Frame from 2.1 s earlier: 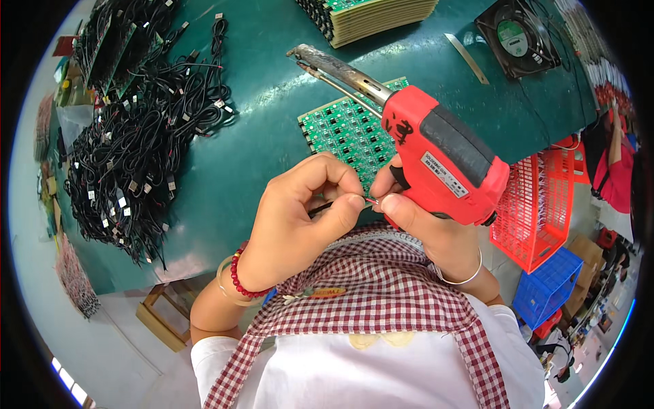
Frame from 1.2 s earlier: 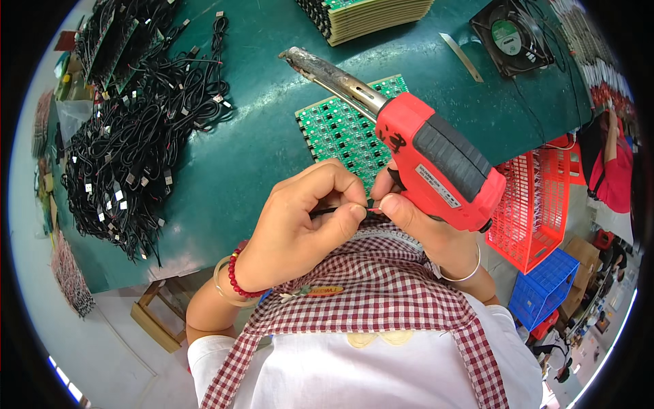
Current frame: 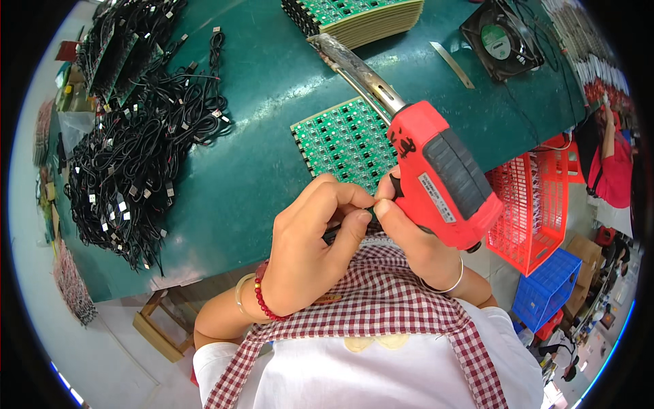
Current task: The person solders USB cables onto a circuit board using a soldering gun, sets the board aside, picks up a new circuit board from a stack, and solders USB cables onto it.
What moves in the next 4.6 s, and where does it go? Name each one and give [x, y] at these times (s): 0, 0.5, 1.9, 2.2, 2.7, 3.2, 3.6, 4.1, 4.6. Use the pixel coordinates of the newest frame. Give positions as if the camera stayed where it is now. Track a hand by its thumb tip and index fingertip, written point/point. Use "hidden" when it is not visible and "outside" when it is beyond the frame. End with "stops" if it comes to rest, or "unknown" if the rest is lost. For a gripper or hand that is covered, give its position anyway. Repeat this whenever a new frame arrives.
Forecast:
red soldering gun: [434, 172] [438, 163] [430, 178] [428, 183] [433, 182] [447, 176] [450, 180] [446, 192] [435, 198]
black USB cable: [335, 229] [332, 236] [230, 158] stops
left hand: [362, 216]/[364, 198] [357, 210]/[367, 206] [300, 130]/[294, 128] [303, 131]/[297, 129] [301, 131]/[295, 129] [302, 131]/[296, 129] [301, 130]/[295, 130] [309, 140]/[303, 135] [307, 137]/[305, 133]
right hand: [383, 204]/[378, 198] [384, 208]/[392, 166] [415, 207]/[414, 201] [412, 209]/[412, 219] [414, 213]/[414, 194] [423, 206]/[419, 183] [430, 207]/[425, 180] [429, 220]/[424, 197] [416, 222]/[411, 225]

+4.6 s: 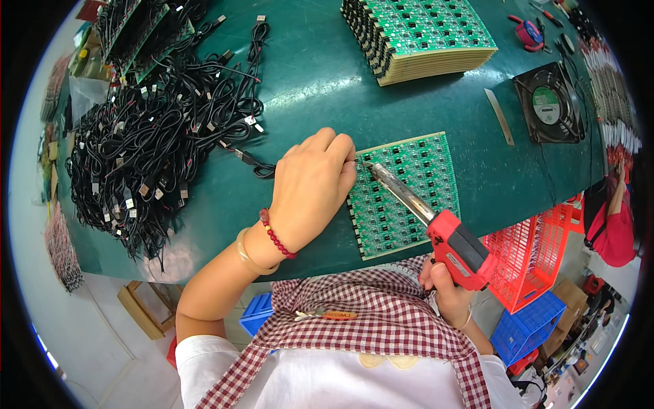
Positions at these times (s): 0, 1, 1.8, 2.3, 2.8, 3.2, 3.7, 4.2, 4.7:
red soldering gun: [455, 245] [466, 246] [597, 185] [590, 232] [572, 246] [540, 242] [501, 222] [482, 210] [474, 206]
black USB cable: [259, 40] [259, 40] [259, 40] [275, 24] [220, 215] [238, 205] [259, 194] [243, 197] [263, 203]
left hand: [344, 163]/[343, 158] [344, 163]/[343, 159] [257, 116]/[256, 111] [282, 31]/[264, 22] [235, 206]/[186, 183] [335, 222]/[339, 209] [330, 235]/[329, 230] [302, 217]/[304, 210] [341, 214]/[348, 207]
right hand: [434, 266]/[427, 265] [443, 268]/[440, 243] [589, 171]/[584, 176] [582, 229]/[580, 216] [562, 256]/[550, 230] [531, 261]/[514, 234] [489, 238]/[481, 215] [467, 227]/[464, 205] [455, 224]/[459, 198]

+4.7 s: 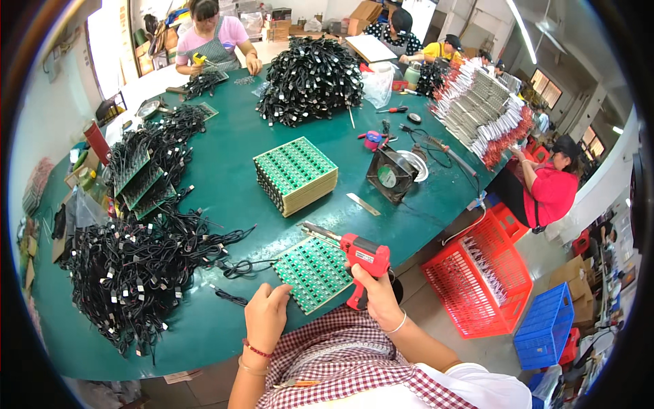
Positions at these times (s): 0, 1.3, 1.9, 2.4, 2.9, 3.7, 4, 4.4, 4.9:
red soldering gun: [363, 254] [383, 253] [361, 279] [364, 281] [365, 283] [370, 289] stops
black USB cable: [233, 299] [218, 288] [218, 288] [220, 290] stops
left hand: [286, 297]/[288, 290] [272, 281]/[270, 273] [272, 277]/[268, 276] [275, 276]/[271, 273] unknown
right hand: [355, 268]/[353, 256] [381, 265]/[370, 268] [356, 298]/[354, 296] [356, 298]/[356, 303] [356, 301]/[357, 305] [362, 306]/[361, 311] [359, 305]/[360, 318] [363, 311]/[357, 306] [359, 311]/[355, 313]

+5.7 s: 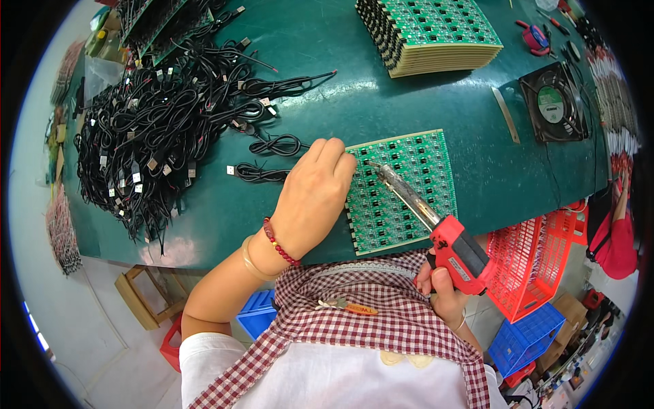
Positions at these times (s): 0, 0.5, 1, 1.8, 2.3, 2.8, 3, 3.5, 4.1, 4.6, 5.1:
red soldering gun: [456, 251] [483, 247] [492, 234] [490, 243] [491, 242] [479, 245] [469, 246] [464, 251] [457, 253] [452, 254] [462, 255]
black USB cable: [288, 87] [326, 76] [263, 92] [321, 184] [322, 182] [266, 210] [266, 208] [266, 206] [265, 197] stops
left hand: [344, 173]/[345, 167] [322, 73]/[322, 65] [287, 144]/[299, 133] [342, 182]/[347, 169] [343, 182]/[346, 167] [345, 177]/[341, 171] [341, 176]/[339, 171] [344, 180]/[342, 173] stops
right hand: [436, 272]/[433, 249] [466, 264]/[457, 241] [476, 254]/[464, 231] [469, 264]/[462, 239] [473, 261]/[463, 238] [461, 266]/[453, 245] [451, 269]/[444, 247] [444, 274]/[437, 254] [438, 274]/[428, 273] [426, 276]/[424, 264] [442, 275]/[432, 274]

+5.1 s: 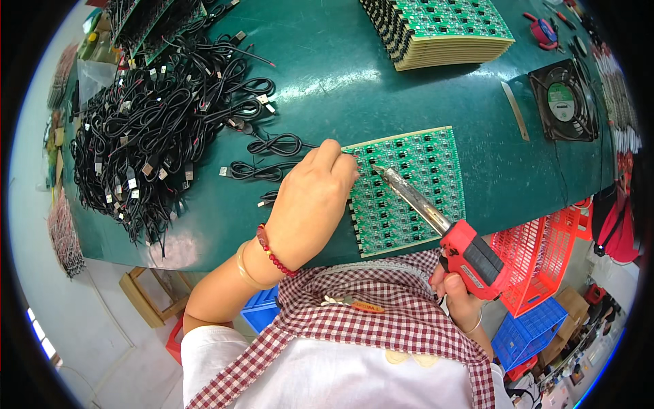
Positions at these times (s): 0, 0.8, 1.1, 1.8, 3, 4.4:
red soldering gun: [469, 256] [459, 261] [463, 262] [487, 253] [496, 245] [471, 263]
black USB cable: [268, 199] [272, 199] [275, 196] [271, 185] stops
black USB cable: hidden hidden hidden [265, 83] [302, 150] [264, 220]
left hand: [351, 176]/[348, 170] [354, 176]/[351, 171] [355, 174]/[352, 169] [259, 63]/[266, 50] [307, 162]/[321, 137] [350, 189]/[350, 184]
right hand: [449, 277]/[438, 274] [437, 281]/[428, 281] [438, 284]/[435, 263] [469, 271]/[462, 246] [480, 261]/[470, 238] [449, 285]/[444, 266]

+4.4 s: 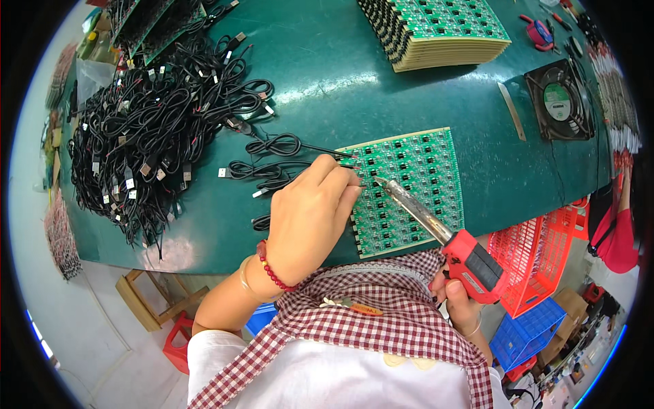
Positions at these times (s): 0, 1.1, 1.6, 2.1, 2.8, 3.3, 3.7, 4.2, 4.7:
red soldering gun: [470, 263] [468, 264] [465, 265] [460, 264] [468, 265] [463, 264] [467, 264] [569, 258] [599, 187]
black USB cable: [263, 222] [262, 208] stops
right hand: [449, 286]/[443, 266] [445, 285]/[434, 281] [442, 286]/[433, 278] [433, 286]/[432, 282] [442, 286]/[436, 286] [441, 286]/[433, 269] [444, 287]/[437, 268] [557, 272]/[543, 241] [595, 183]/[586, 183]

